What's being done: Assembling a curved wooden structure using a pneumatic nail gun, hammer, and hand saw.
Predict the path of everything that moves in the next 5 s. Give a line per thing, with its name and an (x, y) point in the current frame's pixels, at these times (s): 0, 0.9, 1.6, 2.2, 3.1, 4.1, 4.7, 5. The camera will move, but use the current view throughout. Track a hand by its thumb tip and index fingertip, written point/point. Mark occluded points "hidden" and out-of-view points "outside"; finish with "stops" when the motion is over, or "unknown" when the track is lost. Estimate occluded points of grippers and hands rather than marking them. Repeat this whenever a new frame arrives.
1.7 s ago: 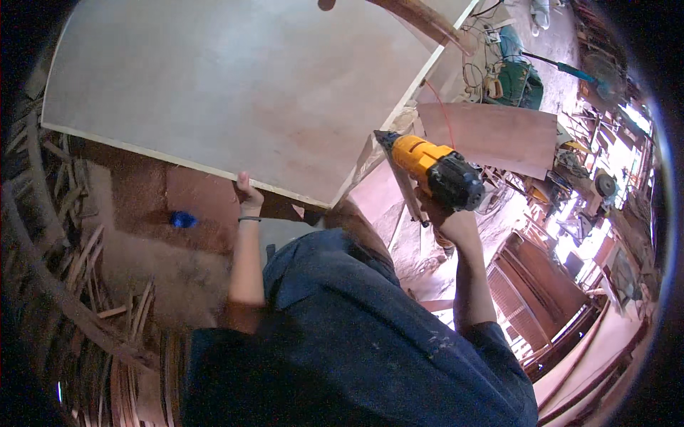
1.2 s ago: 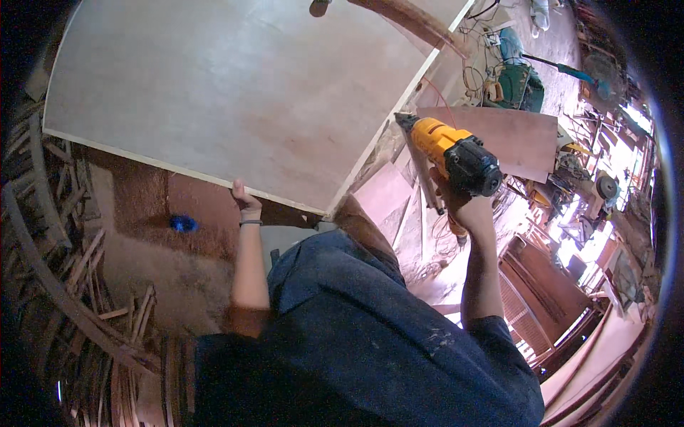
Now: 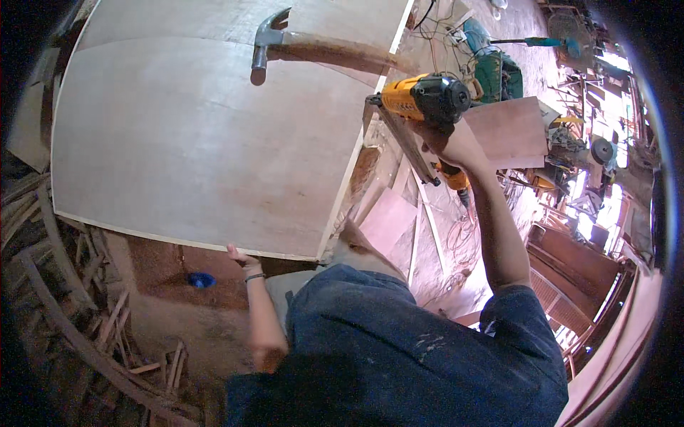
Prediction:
yellow and black pneumatic nail gun: (419, 107) (360, 212) (360, 215) (368, 202) (213, 134) (46, 154) (47, 140) (45, 100)
claw hammer with wooden handle: (318, 50) (318, 50) outside outside stops
orange air hose: (470, 219) (448, 172) (465, 162) (461, 144) hidden (63, 217) (58, 211) (57, 196)
left hand: (222, 245)/(232, 227) (261, 167)/(246, 144) (307, 29)/outside (247, 85)/(215, 61) (67, 133)/(83, 134) (69, 185)/(83, 166) (82, 167)/(85, 148) (75, 174)/(89, 161)
right hand: (408, 119)/(414, 108) (364, 234)/(367, 203) (369, 227)/(370, 179) (370, 215)/(374, 197) (211, 176)/(219, 135) (46, 168)/(57, 158) (47, 158)/(60, 142) (45, 123)/(63, 104)

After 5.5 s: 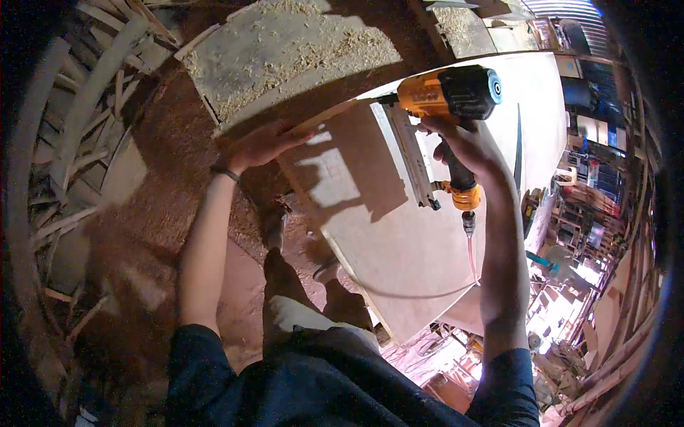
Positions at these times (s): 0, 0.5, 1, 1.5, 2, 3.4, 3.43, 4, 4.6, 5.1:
yellow and black pneumatic nail gun: (438, 112) (471, 105) (459, 96) (460, 222) (453, 274) (367, 142) (368, 142) (424, 170) (447, 301) (442, 293)
orange air hose: (472, 262) (479, 262) (481, 254) (458, 309) hidden hidden hidden hidden hidden hidden
left hand: (310, 136)/(308, 130) (305, 136)/(304, 130) (302, 143)/(295, 128) (296, 135)/(280, 126) (301, 125)/(290, 126) (318, 175)/(303, 157) (317, 176)/(303, 157) (316, 168)/(297, 156) (311, 168)/(282, 142) (427, 163)/(431, 132)
right hand: (423, 119)/(422, 119) (458, 110)/(456, 108) (448, 97)/(444, 96) (451, 231)/(451, 233) (442, 279)/(437, 279) (352, 154)/(365, 156) (350, 153)/(362, 156) (411, 180)/(416, 181) (432, 310)/(432, 309) (434, 299)/(436, 286)

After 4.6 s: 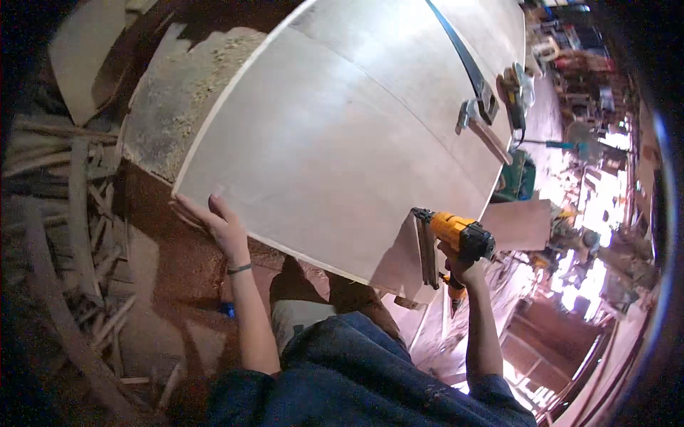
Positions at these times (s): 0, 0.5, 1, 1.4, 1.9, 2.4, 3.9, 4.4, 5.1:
yellow and black pneumatic nail gun: (454, 240) (434, 237) (360, 42) (350, 29) (420, 54) (418, 69) (466, 121) (448, 115) (487, 145)
left hand: (213, 191)/(184, 186) (336, 111)/(317, 80) (331, 106)/(306, 79) (333, 106)/(308, 80) (336, 104)/(309, 75) (339, 106)/(308, 76) (333, 107)/(306, 77) stops
right hand: (440, 257)/(442, 255) (427, 248)/(423, 233) (353, 55)/(362, 55) (342, 43)/(347, 42) (412, 71)/(412, 64) (412, 85)/(412, 77) (462, 135)/(461, 120) (448, 128)/(447, 116) (482, 156)/(484, 142)

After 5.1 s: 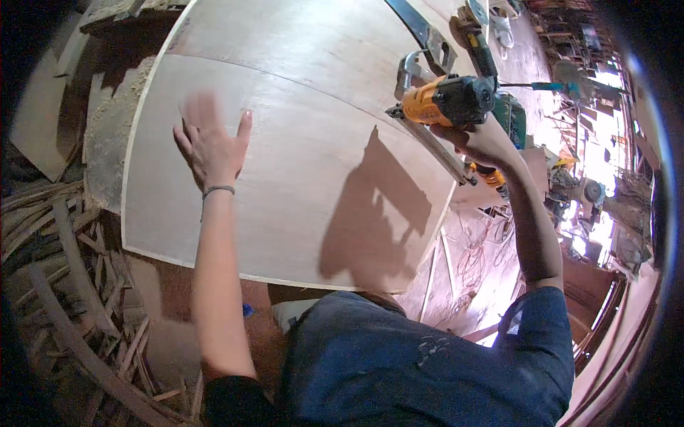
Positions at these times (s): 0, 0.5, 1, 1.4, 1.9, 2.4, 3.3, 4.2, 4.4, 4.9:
yellow and black pneumatic nail gun: (440, 110) (435, 124) (470, 141) (469, 151) (466, 158) (480, 200) (483, 177) (401, 247) (406, 239) (398, 271)
orange air hose: hidden hidden hidden hidden hidden hidden hidden (473, 259) (474, 262) (467, 279)
right hand: (433, 126)/(436, 106) (426, 139)/(428, 120) (461, 153)/(462, 139) (462, 159)/(465, 147) (458, 169)/(461, 150) (474, 211)/(479, 197) (480, 185)/(483, 169) (406, 255)/(415, 233) (412, 246)/(419, 224) (406, 279)/(403, 269)

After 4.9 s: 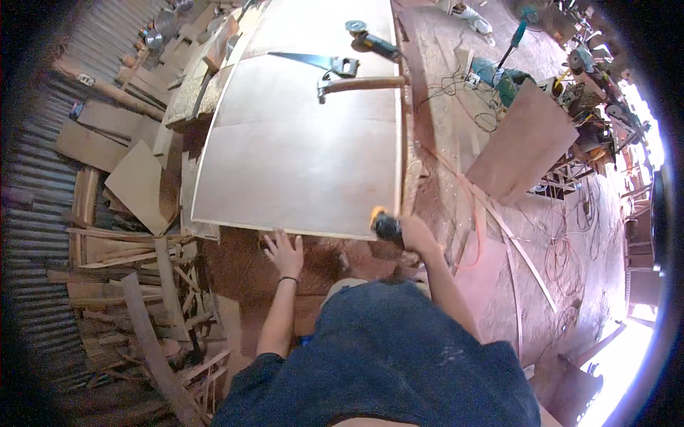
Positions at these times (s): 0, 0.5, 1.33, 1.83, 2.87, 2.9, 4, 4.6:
yellow and black pneumatic nail gun: (386, 225) (484, 280) (487, 280) (500, 227) (511, 239) (512, 238) (523, 114) (489, 67)
orange air hose: (476, 219) (528, 257) (466, 182) (467, 174) (466, 164) (467, 163) (462, 100) (436, 58)
black angle grinder power cord: (408, 69) (408, 69) (408, 69) (408, 69) (408, 69) (408, 69) (415, 94) (426, 81)
left hand: (297, 235)/(279, 225) (374, 241)/(345, 232) (392, 247)/(371, 231) (400, 157)/(383, 140) (420, 133)/(411, 115) (425, 132)/(416, 114) (414, 112)/(431, 119) (441, 104)/(447, 106)
right hand: (397, 232)/(393, 223) (481, 290)/(483, 281) (485, 254)/(490, 253) (488, 222)/(494, 222) (496, 218)/(502, 222) (496, 217)/(502, 221) (519, 111)/(519, 115) (494, 61)/(488, 63)

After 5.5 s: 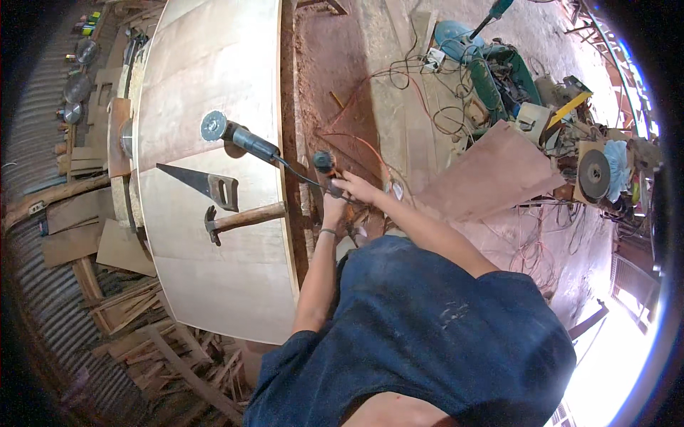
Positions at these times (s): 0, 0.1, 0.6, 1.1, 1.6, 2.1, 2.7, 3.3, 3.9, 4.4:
yellow and black pneumatic nail gun: (329, 174) (315, 181) (345, 212) (420, 148) (326, 36) (253, 109) outside (461, 24) (497, 77) (488, 97)
orange air hose: (369, 147) (359, 157) (359, 164) (372, 139) (427, 202) (431, 117) (394, 58) outside (434, 29) (428, 74)
left hand: (349, 187)/(348, 188) (334, 193)/(334, 195) (354, 212)/(354, 212) (417, 183)/(419, 178) (306, 78)/(314, 74) (273, 135)/(261, 109) outside (438, 25)/(442, 18) (411, 42)/(404, 44) (407, 47)/(401, 51)
right hand: (330, 184)/(336, 180) (332, 217)/(329, 181) (308, 158)/(302, 156) (414, 212)/(410, 195) (437, 187)/(438, 190) (422, 115)/(421, 107) (410, 53)/(412, 49) (450, 12)/(445, 15) (499, 75)/(498, 77) (491, 102)/(492, 111)

